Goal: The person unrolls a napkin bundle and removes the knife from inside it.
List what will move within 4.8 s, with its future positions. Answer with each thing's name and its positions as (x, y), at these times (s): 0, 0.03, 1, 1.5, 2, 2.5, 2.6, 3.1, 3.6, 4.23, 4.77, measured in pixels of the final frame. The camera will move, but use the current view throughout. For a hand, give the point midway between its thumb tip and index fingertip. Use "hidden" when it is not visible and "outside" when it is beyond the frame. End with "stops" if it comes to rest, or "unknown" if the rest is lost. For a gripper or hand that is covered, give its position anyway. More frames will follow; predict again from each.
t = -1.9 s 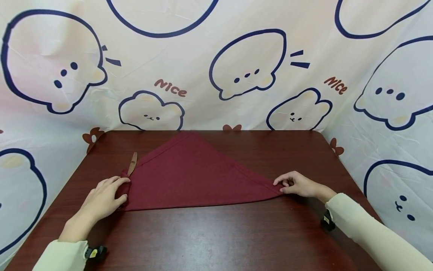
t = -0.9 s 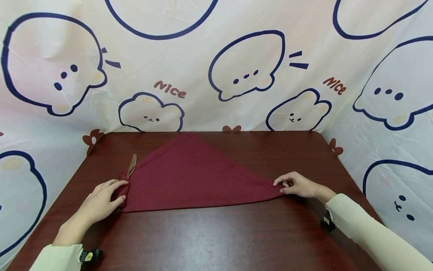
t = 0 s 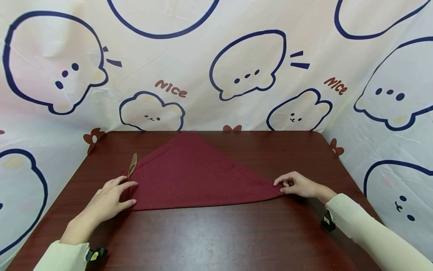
copper table knife: (129, 176) (129, 176) (125, 177) (121, 179) (117, 180) stops
left hand: (132, 193) (132, 193) (121, 192) (115, 192) (109, 192) (108, 192) (109, 192) (120, 194) (116, 195) (112, 194) (109, 195)

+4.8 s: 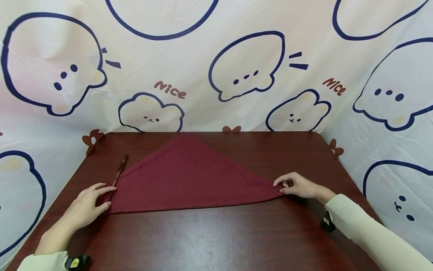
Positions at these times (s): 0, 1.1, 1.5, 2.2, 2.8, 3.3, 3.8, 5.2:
copper table knife: (115, 182) (110, 182) (111, 183) (108, 183) (100, 184) stops
left hand: (108, 196) (100, 195) (107, 197) (101, 197) (94, 195) (90, 196) (94, 197) (91, 198)

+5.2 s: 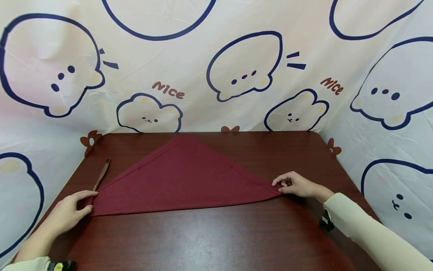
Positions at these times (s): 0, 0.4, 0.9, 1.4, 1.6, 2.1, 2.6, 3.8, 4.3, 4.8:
copper table knife: (97, 185) (96, 186) (96, 186) (94, 186) (93, 186) (89, 186) (89, 186) (83, 188) stops
left hand: (90, 199) (87, 199) (88, 199) (86, 198) (85, 198) (83, 197) (83, 199) (80, 198) (84, 195) (86, 192)

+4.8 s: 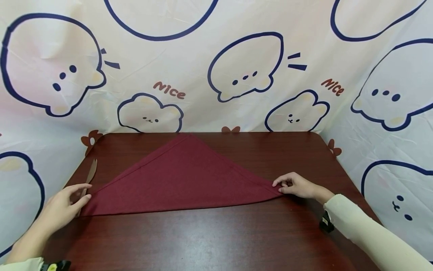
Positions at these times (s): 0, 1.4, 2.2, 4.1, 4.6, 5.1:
left hand: (87, 191) (82, 191) (82, 191) (80, 198) stops

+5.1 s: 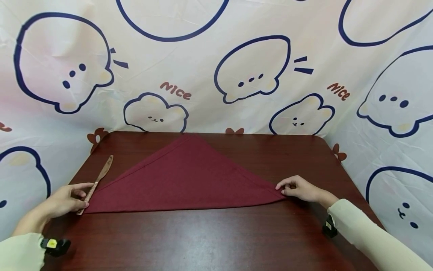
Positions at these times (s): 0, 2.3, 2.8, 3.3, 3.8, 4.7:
copper table knife: (96, 184) hidden hidden hidden (99, 171) (113, 165)

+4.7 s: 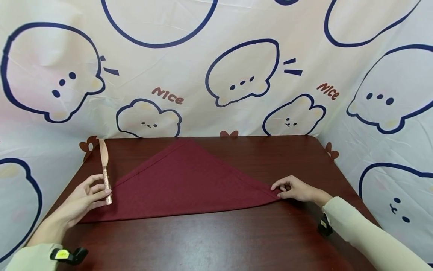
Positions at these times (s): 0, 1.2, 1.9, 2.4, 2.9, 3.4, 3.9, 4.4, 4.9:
copper table knife: (106, 172) (139, 166) (165, 163) (177, 163) (186, 164) (196, 161) (205, 157) (214, 154) (226, 154)
left hand: (104, 184) (138, 178) (163, 173) (174, 175) (183, 176) (193, 171) (202, 166) (211, 163) (224, 161)

